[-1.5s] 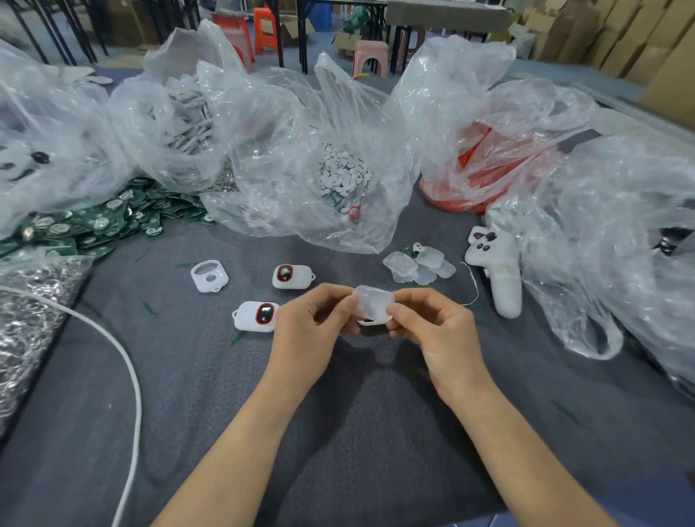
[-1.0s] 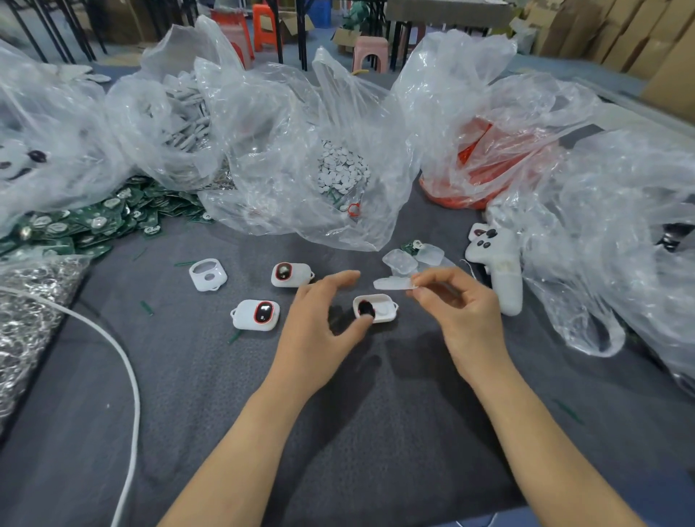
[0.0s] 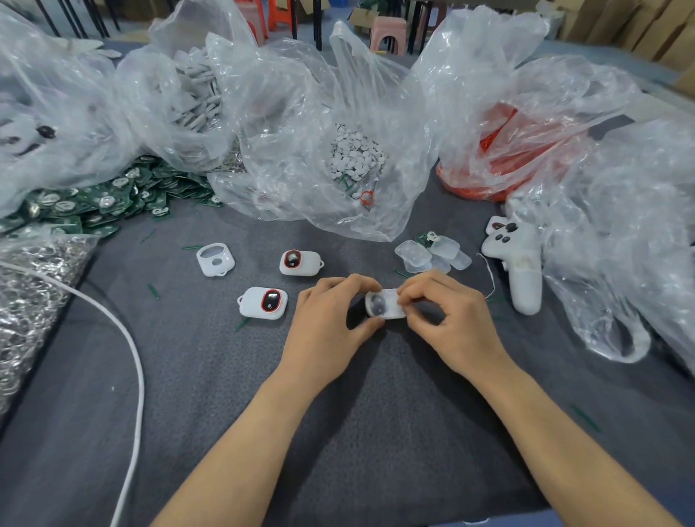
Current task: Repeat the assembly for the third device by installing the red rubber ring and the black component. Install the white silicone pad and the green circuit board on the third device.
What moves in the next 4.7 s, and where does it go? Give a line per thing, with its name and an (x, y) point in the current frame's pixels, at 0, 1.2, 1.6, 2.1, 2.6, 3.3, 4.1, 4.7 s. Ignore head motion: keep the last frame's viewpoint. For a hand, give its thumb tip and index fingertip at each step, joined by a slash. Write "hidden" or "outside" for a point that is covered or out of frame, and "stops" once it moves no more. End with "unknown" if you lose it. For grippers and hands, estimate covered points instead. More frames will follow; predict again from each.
translucent white silicone pad: (384, 303) (384, 305) (386, 305) (386, 306) (390, 306) (363, 281) (364, 281) (369, 283)
white device front shell: (386, 308) (385, 309) (387, 309) (386, 310) (390, 310) (364, 284) (364, 283) (370, 286)
left hand: (383, 316)/(380, 288) (390, 320)/(385, 288) (391, 321)/(385, 288) (390, 323)/(380, 311) (390, 325)/(379, 313) (335, 298)/(336, 239) (158, 209)/(162, 209) (364, 256)/(371, 245)
right hand: (408, 305)/(405, 302) (398, 305)/(400, 303) (399, 295)/(396, 295) (398, 293)/(398, 295) (400, 306)/(397, 292) (343, 295)/(338, 269) (351, 292)/(339, 268) (384, 249)/(379, 242)

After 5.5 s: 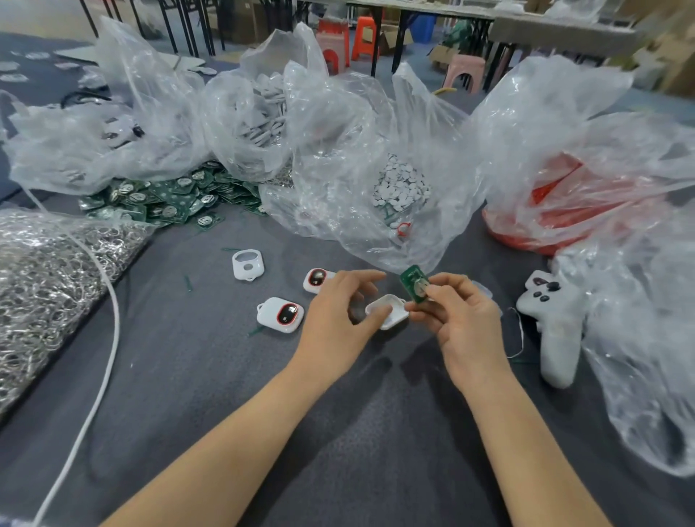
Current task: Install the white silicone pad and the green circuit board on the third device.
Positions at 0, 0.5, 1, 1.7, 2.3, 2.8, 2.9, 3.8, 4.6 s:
white device front shell: (388, 313) (392, 318) (391, 319) (390, 323) (391, 328) (387, 328) (388, 328) (388, 334) (379, 314)
green circuit board: (416, 284) (455, 285) (436, 289) (414, 312) (395, 320) (390, 323) (390, 323) (387, 327) (382, 306)
left hand: (387, 305)/(387, 274) (380, 326)/(399, 281) (367, 314)/(384, 282) (394, 324)/(391, 273) (397, 336)/(393, 274) (400, 337)/(394, 277) (400, 338)/(394, 283) (399, 335)/(382, 322) (261, 144)/(265, 137)
right hand: (425, 288)/(429, 282) (454, 297)/(455, 284) (435, 297)/(430, 277) (419, 291)/(415, 295) (400, 302)/(401, 300) (396, 306)/(399, 305) (398, 308)/(401, 307) (397, 311)/(407, 317) (379, 310)/(384, 311)

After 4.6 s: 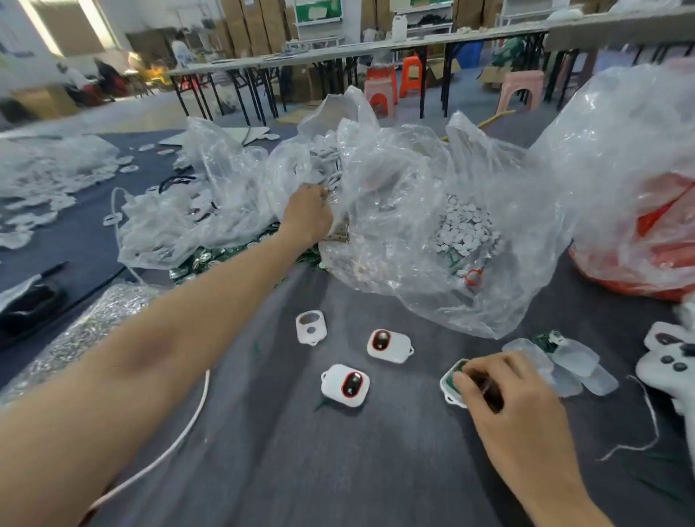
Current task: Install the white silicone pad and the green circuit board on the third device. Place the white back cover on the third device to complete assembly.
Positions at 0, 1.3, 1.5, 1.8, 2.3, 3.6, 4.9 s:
white device front shell: (455, 389) (454, 402) (454, 402) (454, 402) (454, 390) (466, 402) (460, 401)
green circuit board: (457, 379) (456, 396) (456, 396) (456, 396) (454, 385) hidden hidden
white back cover: hidden (469, 358) (470, 357) (471, 359) (510, 360) (470, 391) (461, 387)
left hand: (318, 205)/(322, 196) (453, 361)/(455, 340) (453, 368)/(453, 338) (445, 363)/(453, 338) (478, 415)/(449, 331) (455, 396)/(459, 376) (449, 369)/(454, 382)
right hand: (454, 381)/(461, 384) (493, 356)/(490, 342) (497, 362)/(488, 343) (484, 373)/(486, 322) (504, 375)/(504, 339) (458, 409)/(457, 370) (462, 377)/(458, 374)

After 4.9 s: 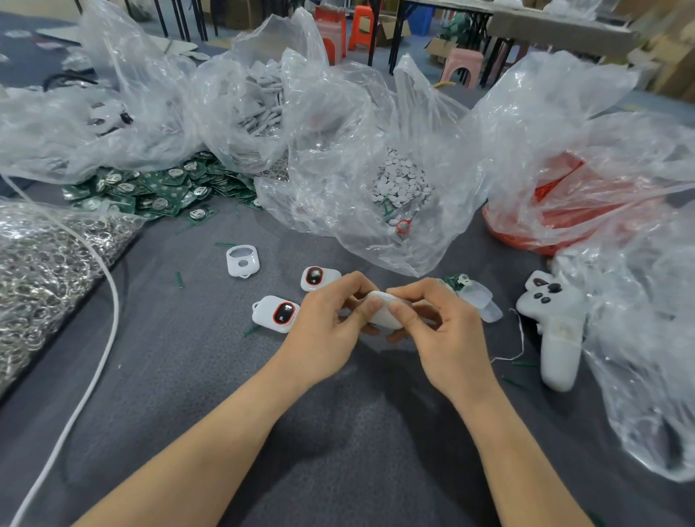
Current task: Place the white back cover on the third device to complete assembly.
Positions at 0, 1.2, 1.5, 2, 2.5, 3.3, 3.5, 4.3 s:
white device front shell: (383, 318) (383, 309) (384, 309) (384, 330) (384, 328) (384, 329) (384, 329) (378, 332)
white back cover: (386, 310) (384, 301) (386, 300) (386, 323) (427, 307) (415, 310) (416, 316) (384, 324)
left hand: (376, 296)/(380, 307) (375, 292)/(380, 298) (382, 310)/(388, 277) (390, 344)/(386, 306) (388, 343)/(385, 300) (381, 340)/(390, 308) (378, 342)/(389, 298) (376, 341)/(389, 285)
right hand: (387, 302)/(384, 298) (395, 291)/(391, 288) (393, 300)/(390, 282) (391, 318)/(388, 306) (436, 298)/(423, 290) (404, 318)/(405, 303) (407, 327)/(405, 308) (378, 342)/(373, 319)

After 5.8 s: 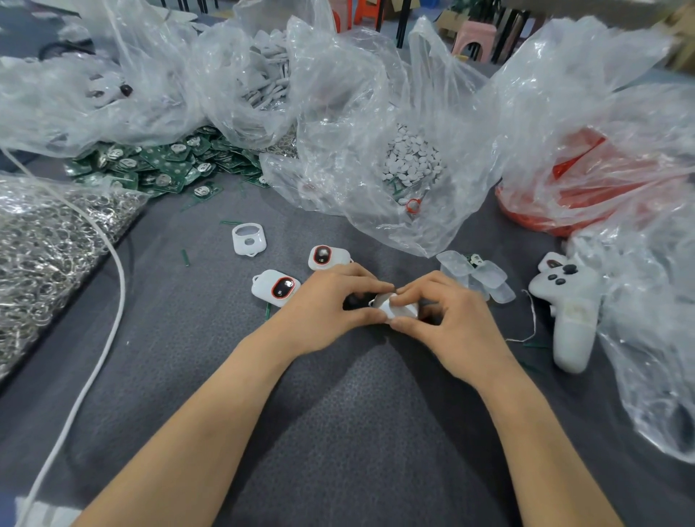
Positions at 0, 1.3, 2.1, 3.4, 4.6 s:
white device front shell: (393, 314) (397, 313) (386, 312) (382, 292) (388, 287)
white back cover: (397, 308) (400, 306) (386, 306) (382, 285) hidden
left hand: (388, 313)/(396, 284) (394, 311)/(396, 278) (376, 296)/(385, 293) (384, 277)/(387, 273) (384, 297)/(384, 287)
right hand: (388, 324)/(390, 306) (390, 319)/(388, 294) (390, 306)/(394, 298) (390, 291)/(390, 280) (394, 283)/(389, 271)

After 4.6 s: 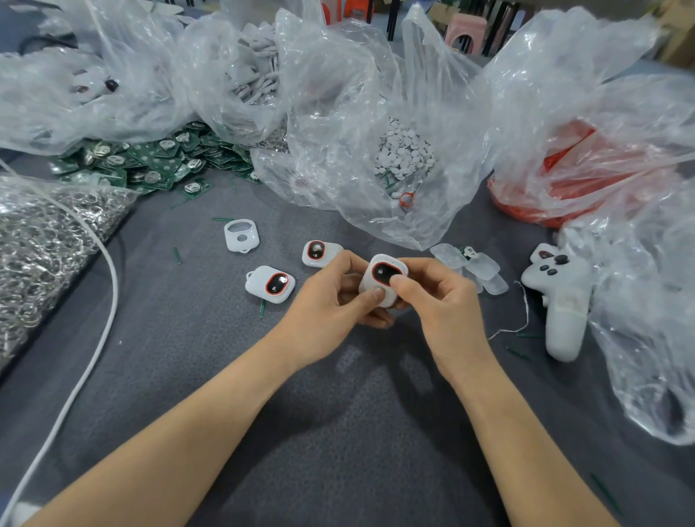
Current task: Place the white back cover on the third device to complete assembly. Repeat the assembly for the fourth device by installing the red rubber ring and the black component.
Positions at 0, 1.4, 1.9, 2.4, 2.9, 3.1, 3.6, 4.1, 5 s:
white device front shell: (383, 280) (386, 291) (388, 291) (351, 261) (341, 278) stops
plastic bag of red rings: (584, 160) (584, 160) (584, 160) (584, 160) (598, 157) (602, 157) (603, 152) (597, 152) (606, 160)
left hand: (380, 291)/(379, 281) (383, 299)/(376, 291) (382, 299)/(377, 295) (349, 261)/(351, 247) (336, 270)/(334, 238) (338, 261)/(339, 242) (334, 274)/(344, 259) (333, 282)/(345, 263) (336, 268)/(344, 263)
right hand: (389, 277)/(384, 265) (378, 282)/(382, 282) (380, 281)/(384, 281) (451, 236)/(461, 215) (535, 186)/(537, 180) (533, 178)/(526, 177) (548, 190)/(544, 179) (553, 153)/(557, 155) outside

